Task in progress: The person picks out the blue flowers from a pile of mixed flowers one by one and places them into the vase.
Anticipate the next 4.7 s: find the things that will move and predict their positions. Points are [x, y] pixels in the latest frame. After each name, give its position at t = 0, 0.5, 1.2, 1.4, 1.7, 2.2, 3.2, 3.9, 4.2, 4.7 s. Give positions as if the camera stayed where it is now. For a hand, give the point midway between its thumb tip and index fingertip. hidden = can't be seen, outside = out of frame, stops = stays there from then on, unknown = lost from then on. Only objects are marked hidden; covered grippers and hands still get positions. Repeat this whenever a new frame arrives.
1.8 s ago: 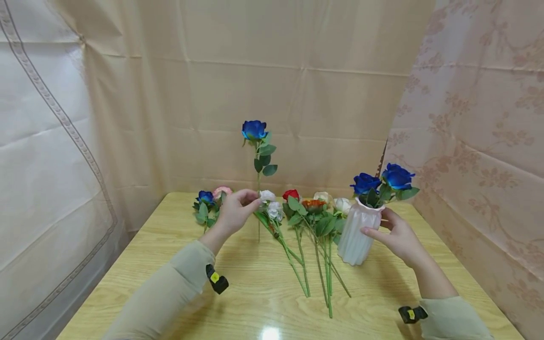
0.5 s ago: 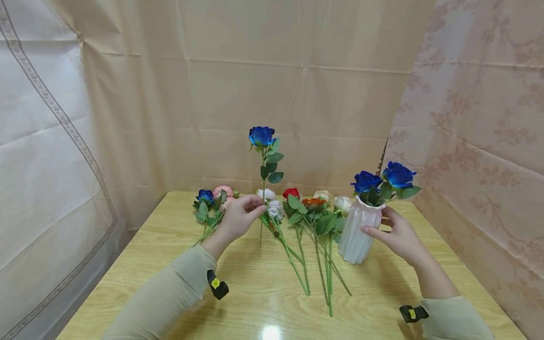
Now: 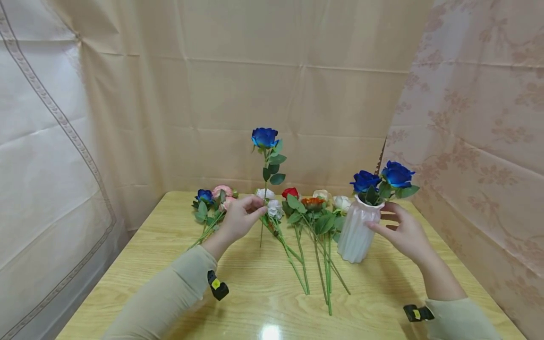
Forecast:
blue rose: [265, 147] [267, 148] [266, 150] [264, 152] [264, 154] [269, 158] [282, 161] [295, 162] [300, 164] [301, 166]
left hand: [267, 208] [268, 209] [269, 212] [270, 214] [272, 216] [277, 220] [291, 225] [302, 226] [306, 228] [308, 229]
right hand: [374, 213] [377, 216] [361, 218] [352, 215] [343, 214] [328, 211] [311, 205] [303, 207] stops

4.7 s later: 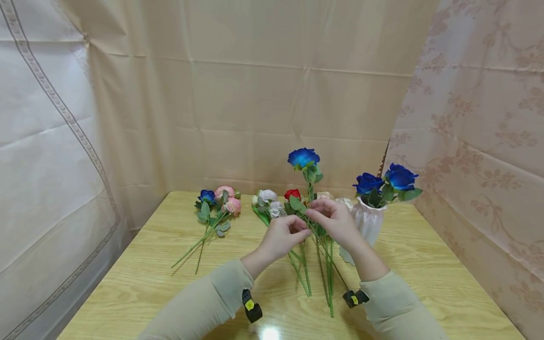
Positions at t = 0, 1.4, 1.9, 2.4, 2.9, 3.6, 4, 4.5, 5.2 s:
blue rose: [304, 167] [309, 165] [322, 156] [336, 144] [365, 124] [421, 100] [450, 95] [479, 86] [469, 86]
left hand: [310, 231] [292, 223] [292, 217] [300, 216] [307, 212] [319, 208] [324, 204] [331, 202] [339, 201]
right hand: [309, 209] [315, 208] [326, 201] [339, 191] [360, 174] [400, 155] [420, 150] [435, 144] [433, 145]

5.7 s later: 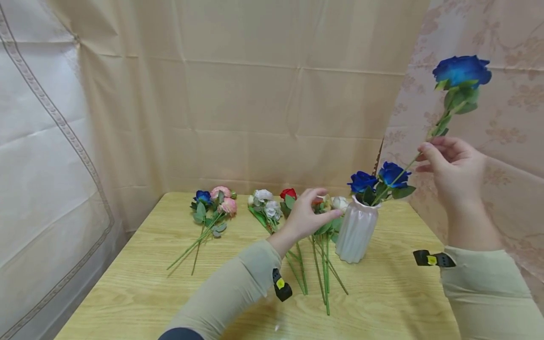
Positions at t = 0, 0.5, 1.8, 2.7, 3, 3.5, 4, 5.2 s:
blue rose: [461, 85] [431, 100] [358, 150] [348, 175] [347, 175] [351, 177] [348, 179] [348, 180]
left hand: [337, 201] [335, 205] [321, 217] [315, 224] [315, 223] [314, 225] [312, 220] [293, 220]
right hand: [423, 145] [405, 156] [369, 184] [361, 198] [358, 195] [362, 200] [361, 197] [381, 213]

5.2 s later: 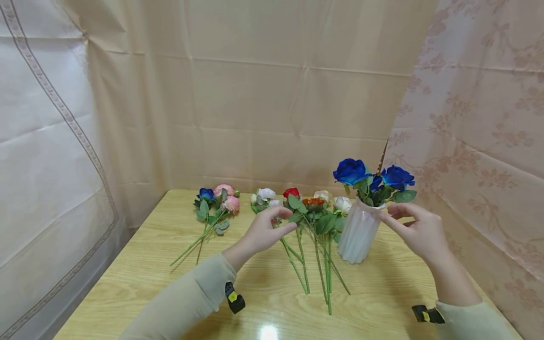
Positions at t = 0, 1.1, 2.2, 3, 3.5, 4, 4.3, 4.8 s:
left hand: [296, 219] [277, 213] [253, 203] [231, 193] [222, 200] [223, 209] [223, 212] [239, 219]
right hand: [385, 214] [374, 218] stops

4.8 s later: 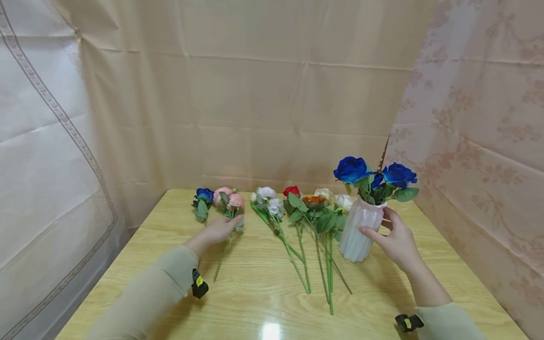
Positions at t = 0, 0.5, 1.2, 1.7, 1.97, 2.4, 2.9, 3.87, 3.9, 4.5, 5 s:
left hand: [239, 218] [264, 223] [257, 214] [240, 194] [228, 189] [218, 199] [211, 213] [202, 240] [202, 240] [202, 238] [202, 235]

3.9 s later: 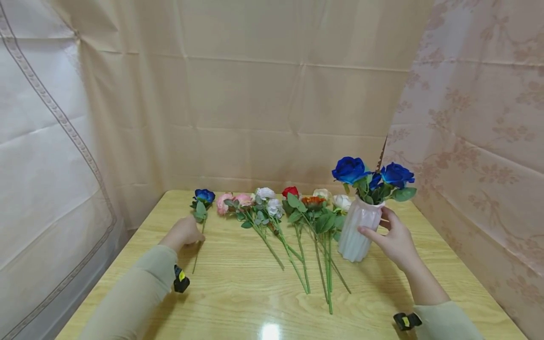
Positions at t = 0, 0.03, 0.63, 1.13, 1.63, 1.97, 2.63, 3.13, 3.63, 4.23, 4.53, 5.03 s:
blue rose: [204, 201] [204, 201] [203, 201] [199, 199] [200, 191] [204, 185] [216, 166] [228, 153] [251, 149] [262, 151] [260, 154] [267, 156]
left hand: [201, 241] [201, 241] [201, 239] [201, 236] [201, 230] [202, 226] [213, 216] [228, 209] [246, 211] [256, 215] [256, 216] [259, 217]

